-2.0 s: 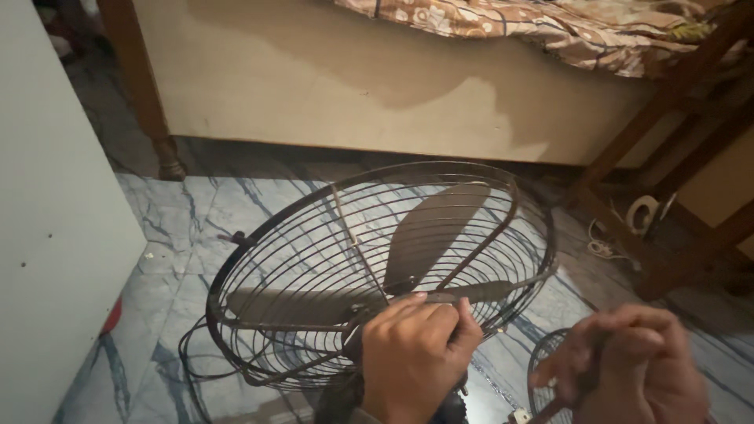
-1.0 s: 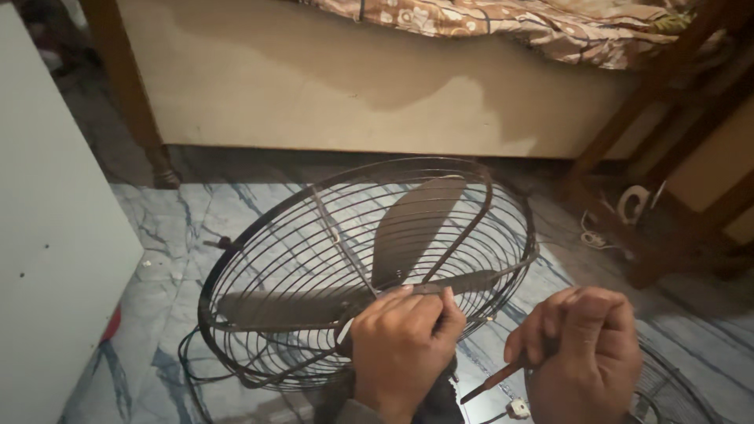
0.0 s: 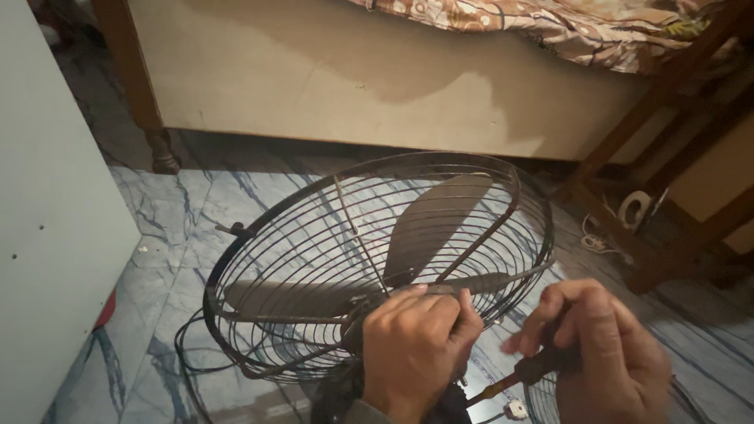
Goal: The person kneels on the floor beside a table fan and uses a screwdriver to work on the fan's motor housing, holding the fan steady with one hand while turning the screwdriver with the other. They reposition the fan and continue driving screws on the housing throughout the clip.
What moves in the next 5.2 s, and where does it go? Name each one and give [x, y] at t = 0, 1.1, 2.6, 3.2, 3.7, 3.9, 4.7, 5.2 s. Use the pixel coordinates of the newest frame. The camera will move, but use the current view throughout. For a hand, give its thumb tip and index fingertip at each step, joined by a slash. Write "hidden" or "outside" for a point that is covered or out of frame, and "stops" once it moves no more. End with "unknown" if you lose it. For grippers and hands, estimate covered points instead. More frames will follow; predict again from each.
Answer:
screwdriver with dark green handle: [530, 369] [521, 410] [545, 359] [530, 361] [525, 370] [528, 374] [510, 377] [528, 368]
left hand: [470, 295]/[451, 322] [476, 307]/[457, 337] [451, 288]/[435, 314] stops
right hand: [603, 294]/[558, 319] [640, 338]/[618, 388] [574, 345]/[608, 314] [552, 345]/[589, 320] [540, 358]/[567, 306] [550, 353]/[562, 327] [528, 377]/[517, 338] [557, 348]/[573, 315]

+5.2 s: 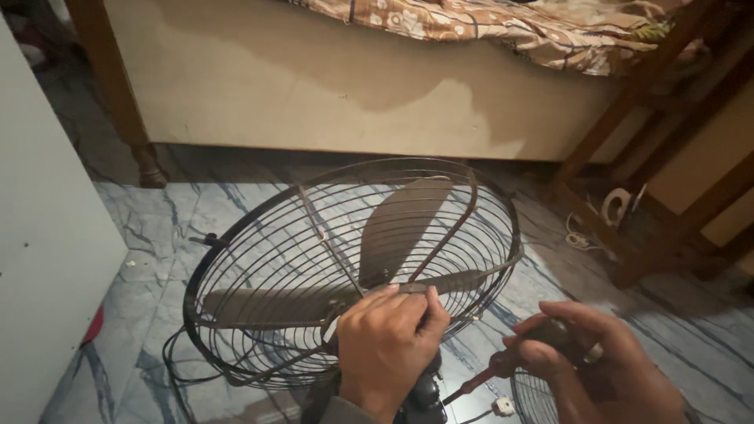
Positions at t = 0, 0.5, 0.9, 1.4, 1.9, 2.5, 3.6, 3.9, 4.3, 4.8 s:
screwdriver with dark green handle: [507, 363] [504, 356] [499, 355] [498, 355] [497, 353] [478, 361] [503, 359] [495, 357] stops
right hand: [533, 341]/[547, 309] [527, 332]/[554, 309] [521, 338]/[542, 309] [506, 339]/[529, 305] [515, 343]/[514, 308] [493, 370]/[479, 319] [531, 343]/[538, 306] [522, 348]/[525, 309] [523, 351]/[525, 314] [522, 354]/[519, 318]

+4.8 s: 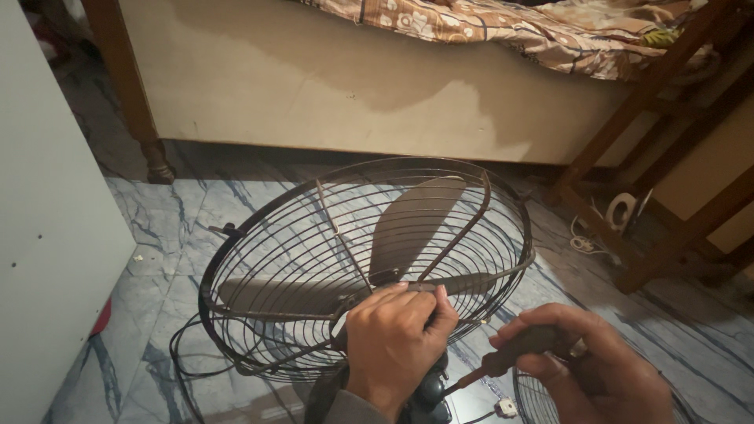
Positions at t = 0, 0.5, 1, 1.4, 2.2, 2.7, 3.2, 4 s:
right hand: [528, 355]/[526, 319] [528, 352]/[526, 319] [531, 356]/[530, 320] [511, 355]/[525, 304] [509, 350]/[517, 309] [506, 363]/[513, 330] [518, 370]/[514, 343] [512, 353]/[504, 292]

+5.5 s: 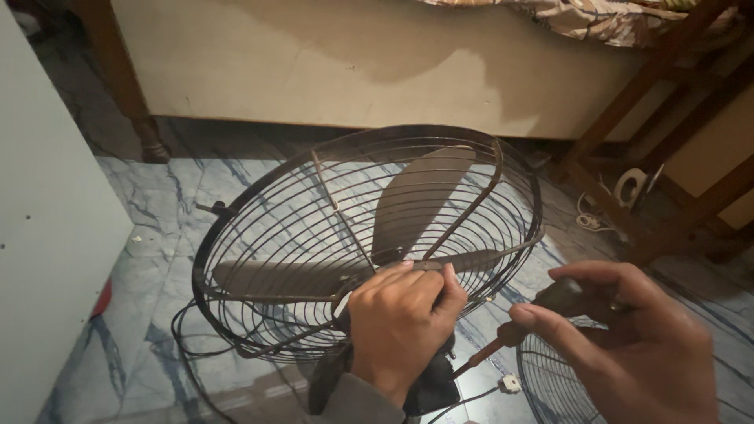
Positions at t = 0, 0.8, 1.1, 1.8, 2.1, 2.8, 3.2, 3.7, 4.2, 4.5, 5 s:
screwdriver with dark green handle: [514, 332] [508, 337] [514, 344] [519, 345] [517, 347] [523, 355] [515, 351] [500, 355] [509, 361] [508, 355] [509, 353]
right hand: [537, 315]/[560, 282] [523, 321]/[552, 297] [529, 331]/[557, 302] [544, 332]/[569, 307] [543, 337]/[567, 309] [538, 333]/[550, 315] [534, 349]/[546, 320] [517, 361]/[511, 316] [522, 352]/[540, 300] [532, 353]/[546, 319] [524, 354]/[536, 322]

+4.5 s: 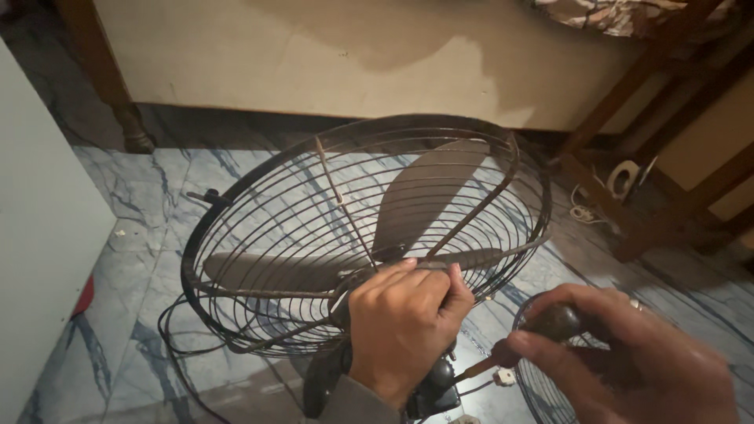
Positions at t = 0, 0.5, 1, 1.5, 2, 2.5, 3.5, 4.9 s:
black metal table fan: [371, 259] [370, 260] [368, 258] [361, 261] [354, 263] [356, 272] [323, 279] [355, 269]
screwdriver with dark green handle: [509, 351] [509, 349] [500, 353] [545, 332] [510, 315] [496, 284] [547, 305] [531, 336]
left hand: [458, 266]/[439, 298] [455, 267]/[437, 298] [449, 267]/[432, 296] [433, 263]/[415, 289] [433, 263]/[408, 276] [451, 291]/[433, 273] [398, 319]/[391, 276] [438, 278]/[428, 278]
right hand: [533, 348]/[548, 313] [525, 349]/[538, 317] [526, 371]/[525, 326] [612, 312]/[596, 306] [563, 303]/[538, 301] [551, 278]/[520, 277] [611, 292]/[596, 286] [578, 325]/[577, 301]

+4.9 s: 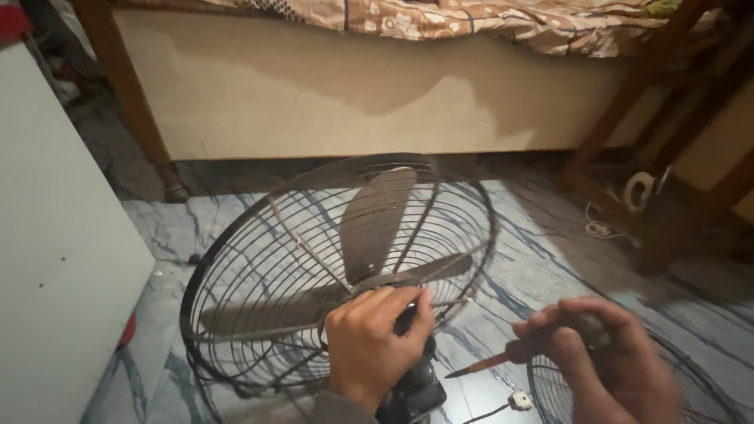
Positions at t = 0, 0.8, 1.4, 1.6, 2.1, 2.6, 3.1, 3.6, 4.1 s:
black metal table fan: [349, 291] [363, 281] [364, 277] [365, 277] [366, 278] [367, 278] [370, 278] [372, 280] [376, 286]
screwdriver with dark green handle: [522, 350] [518, 359] [521, 364] [519, 368] [519, 371] [524, 382] [505, 369] [507, 369] hidden
left hand: [425, 296]/[416, 297] [435, 293]/[419, 305] [441, 292]/[424, 308] [441, 292]/[425, 307] [443, 292]/[426, 309] [445, 295]/[427, 309] [452, 297]/[431, 318] [452, 300]/[433, 316] [459, 310]/[436, 338]
right hand: [564, 336]/[564, 313] [559, 330]/[567, 300] [574, 345]/[570, 321] [569, 351]/[570, 323] [560, 351]/[558, 320] [592, 323]/[562, 360] [563, 301]/[514, 257] [595, 244]/[585, 332] [565, 276]/[574, 356]

